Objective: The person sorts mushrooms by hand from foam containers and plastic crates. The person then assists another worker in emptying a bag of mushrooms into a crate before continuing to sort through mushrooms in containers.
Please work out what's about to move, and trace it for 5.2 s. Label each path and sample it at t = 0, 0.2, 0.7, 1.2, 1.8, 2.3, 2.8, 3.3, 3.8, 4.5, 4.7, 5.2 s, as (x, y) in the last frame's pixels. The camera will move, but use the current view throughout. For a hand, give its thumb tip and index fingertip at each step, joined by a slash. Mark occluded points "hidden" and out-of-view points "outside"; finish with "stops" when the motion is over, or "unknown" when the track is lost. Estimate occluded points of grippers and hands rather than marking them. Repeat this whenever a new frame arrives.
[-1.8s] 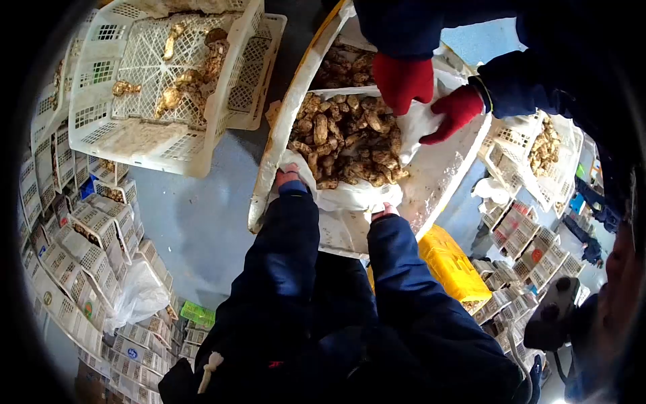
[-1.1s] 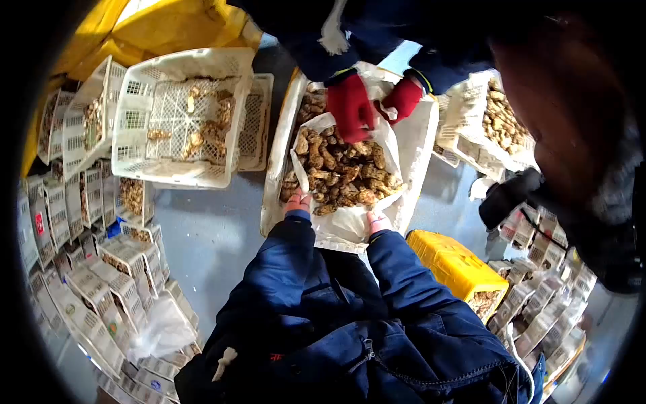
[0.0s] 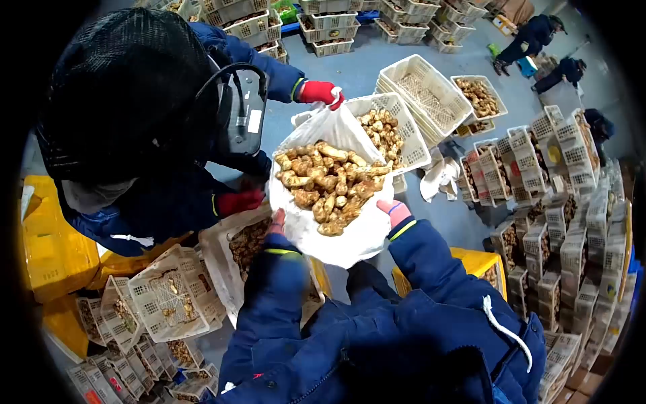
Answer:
white cloth liner: (333, 192) (341, 181) (370, 169) (384, 155) (399, 152) (394, 162) (354, 193) (353, 220) (381, 293) hidden hidden hidden
left hand: (279, 209)/(296, 211) (289, 182)/(306, 183) (312, 159)/(325, 167) (321, 130)/(336, 134) (373, 131)/(383, 134) (372, 171)/(372, 164) (342, 210)/(340, 203) (366, 223)/(364, 217) (367, 275)/(365, 262) (309, 344)/(304, 336) (314, 340)/(310, 334) (314, 294)/(320, 291)
right hand: (380, 203)/(371, 203) (395, 176)/(385, 177) (421, 167)/(410, 166) (446, 143)/(431, 140) (428, 146)/(415, 142) (435, 146)/(416, 142) (357, 225)/(344, 209) (358, 239)/(350, 225) (399, 260)/(365, 256) (107, 253)/(92, 246) (243, 259)/(234, 254) (326, 241)/(322, 239)

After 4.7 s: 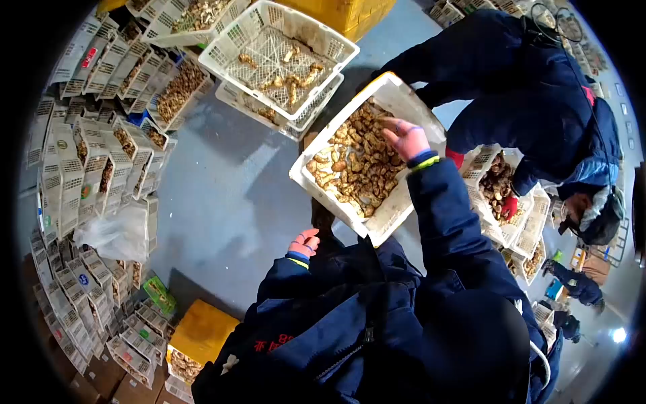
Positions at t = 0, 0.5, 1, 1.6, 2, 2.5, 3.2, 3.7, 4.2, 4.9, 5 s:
handful of brown mushrooms: hidden hidden hidden (337, 176) (335, 182) (341, 172) (340, 168) (314, 86) (295, 75) hidden hidden
left hand: (317, 238)/(317, 231) (352, 209)/(357, 212) (340, 196)/(345, 196) (339, 175)/(341, 170) (339, 178)/(340, 168) (342, 175)/(350, 170) (344, 168)/(351, 162) (317, 101)/(324, 95) (285, 95)/(298, 91) (321, 211)/(332, 209) (321, 213)/(331, 211)
right hand: (389, 132)/(388, 121) (378, 187)/(377, 182) (335, 161)/(336, 148) (339, 149)/(337, 146) (342, 153)/(345, 148) (357, 149)/(360, 144) (368, 154)/(365, 156) (377, 165)/(373, 164) (389, 182)/(389, 184) (357, 206)/(363, 197) (354, 205)/(363, 199)

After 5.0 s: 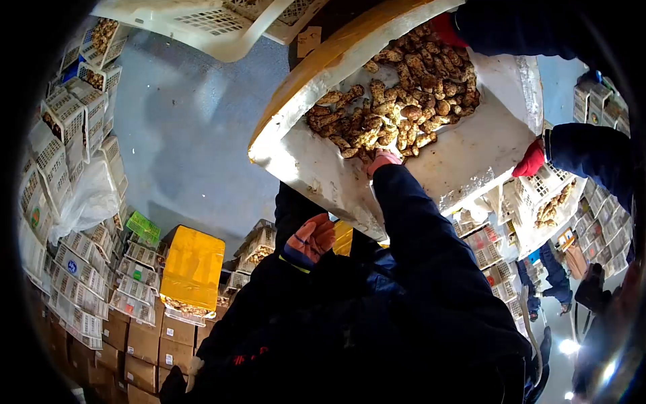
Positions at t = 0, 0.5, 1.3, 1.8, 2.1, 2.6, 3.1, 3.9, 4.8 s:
handful of brown mushrooms: hidden hidden (327, 238) (335, 239) (335, 243) (315, 238) (338, 256) (317, 251) (292, 219)
left hand: (307, 225)/(325, 217) (317, 229)/(333, 218) (339, 234)/(355, 215) (340, 245)/(351, 195) (327, 259)/(354, 223) (307, 245)/(330, 219) (325, 266)/(354, 255) (302, 263)/(331, 247) (262, 215)/(308, 171)
right hand: (365, 168)/(379, 155) (375, 158)/(380, 158) (386, 152)/(393, 144) (366, 222)/(365, 203) (351, 147)/(352, 142) (360, 153)/(364, 141) (379, 205)/(372, 183) (380, 126)/(380, 110) (409, 137)/(393, 117)

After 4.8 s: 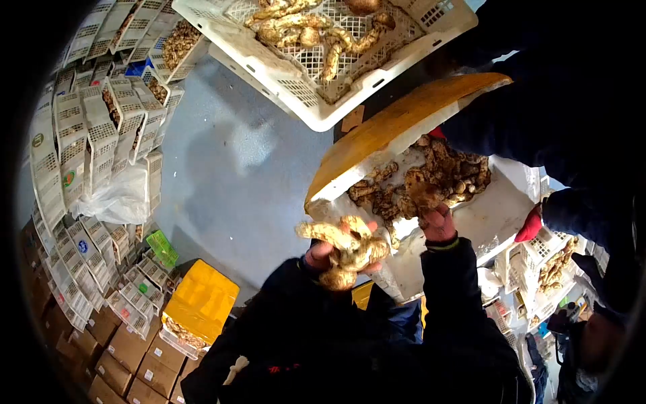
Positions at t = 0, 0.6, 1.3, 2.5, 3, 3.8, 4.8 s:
handful of brown mushrooms: (343, 249) (314, 46) hidden hidden hidden hidden hidden
handful of brown mushrooms: hidden hidden hidden (342, 249) (345, 246) (377, 272) (370, 256)
left hand: (324, 241)/(359, 219) (247, 103)/(282, 84) (361, 255)/(367, 239) (362, 273)/(366, 258) (356, 260)/(367, 243) (379, 290)/(392, 272) (364, 272)/(384, 257)
right hand: (428, 206)/(417, 191) (424, 146)/(404, 146) (375, 210)/(379, 200) (388, 210)/(387, 202) (440, 210)/(447, 202) (397, 267)/(401, 254) (447, 201)/(453, 203)

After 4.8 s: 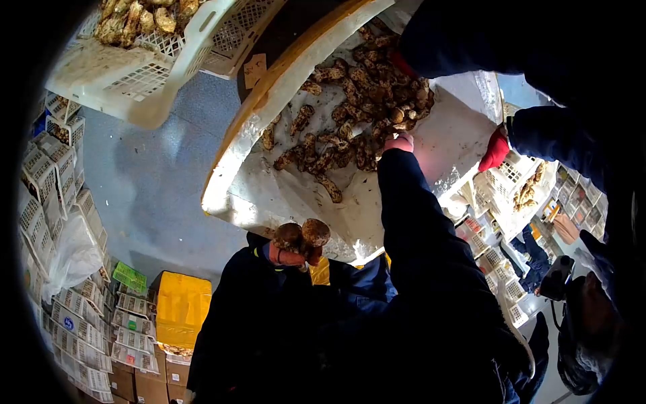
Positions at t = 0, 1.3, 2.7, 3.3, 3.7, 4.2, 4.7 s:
handful of brown mushrooms: (301, 238) (297, 238) (315, 213) (122, 30) stops
left hand: (299, 262)/(319, 235) (296, 261)/(318, 234) (305, 248)/(327, 206) (83, 76)/(133, 41) (265, 177)/(256, 168) (272, 135)/(262, 126) (278, 154)/(257, 143)
right hand: (386, 135)/(393, 135) (373, 122)/(389, 106) (361, 227)/(370, 185) (383, 154)/(378, 148) (387, 130)/(380, 120) (340, 184)/(344, 179) (327, 163)/(330, 160)

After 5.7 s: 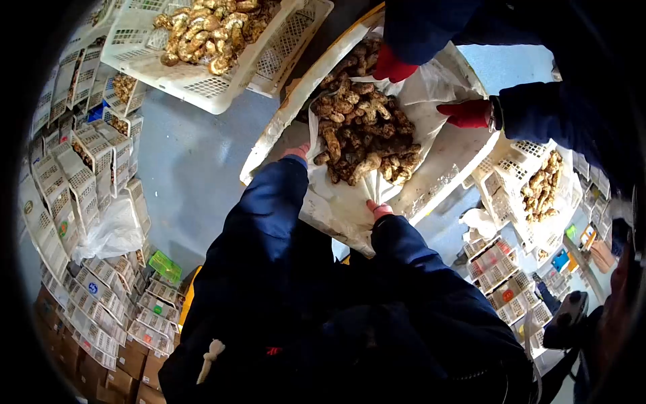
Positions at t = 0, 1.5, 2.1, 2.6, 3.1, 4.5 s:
white cloth liner: (368, 151) (517, 243) (529, 261) (534, 270) (535, 273) (558, 335)
left hand: (298, 157)/(307, 145) (438, 305)/(460, 277) (527, 283)/(529, 257) (533, 302)/(542, 280) (539, 296)/(550, 280) (565, 387)/(567, 380)
right hand: (364, 200)/(366, 204) (479, 256)/(474, 253) (519, 244)/(514, 242) (516, 251)/(512, 248) (522, 256)/(518, 253) (531, 250)/(532, 238)

